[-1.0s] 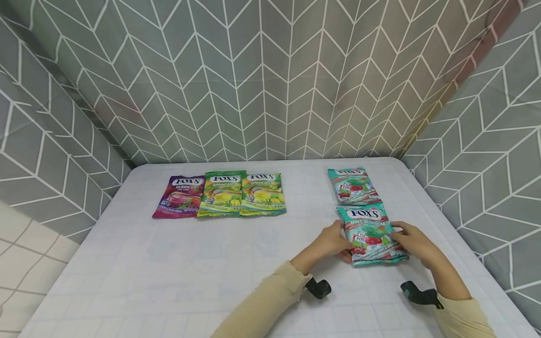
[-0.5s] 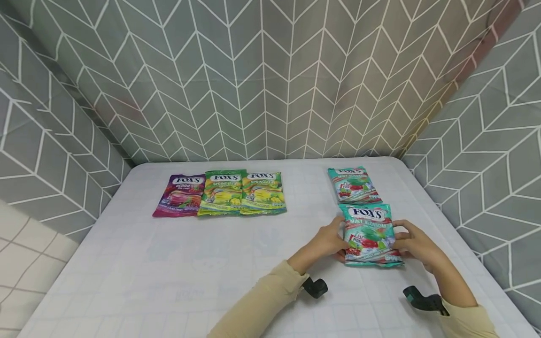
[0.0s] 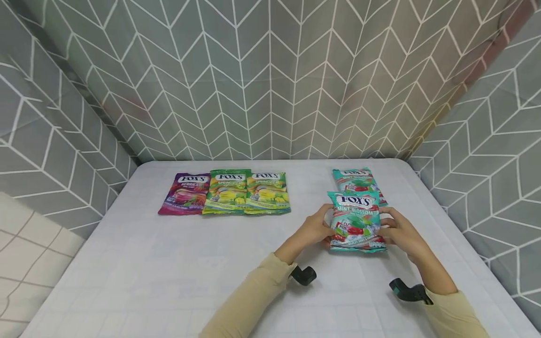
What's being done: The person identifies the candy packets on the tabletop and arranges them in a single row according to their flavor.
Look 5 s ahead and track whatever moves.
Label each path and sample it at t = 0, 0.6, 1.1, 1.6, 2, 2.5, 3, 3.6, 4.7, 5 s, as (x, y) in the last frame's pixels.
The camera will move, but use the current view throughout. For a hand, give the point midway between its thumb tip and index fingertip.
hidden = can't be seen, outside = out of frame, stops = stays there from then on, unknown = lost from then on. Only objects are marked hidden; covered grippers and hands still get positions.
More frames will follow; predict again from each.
stack of teal Fox's mint candy packets: (356, 223) (323, 195) (309, 189) (304, 189) stops
left hand: (335, 221) (302, 197) (287, 190) (284, 187) (285, 189) (285, 190) (290, 198) (291, 201) (335, 194) (339, 196)
right hand: (376, 222) (342, 193) (327, 186) (322, 184) (322, 186) (322, 187) (322, 186) (320, 186) (364, 184) (381, 186)

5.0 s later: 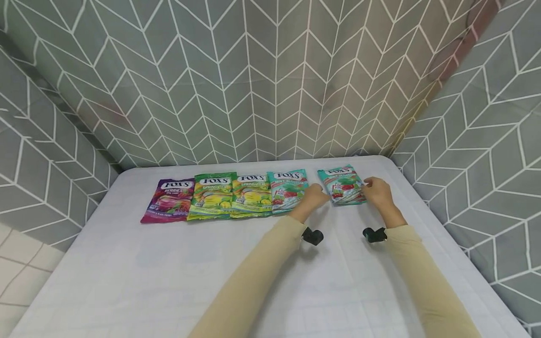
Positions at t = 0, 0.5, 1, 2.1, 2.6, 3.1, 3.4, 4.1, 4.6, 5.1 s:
stack of teal Fox's mint candy packets: (342, 185) (343, 186) (345, 192) (340, 213) (337, 217) (340, 219) (339, 219) (340, 201) (334, 190) (330, 189)
left hand: (325, 195) (330, 196) (329, 195) (321, 210) (317, 218) (320, 219) (320, 219) (321, 202) (316, 191) (314, 193)

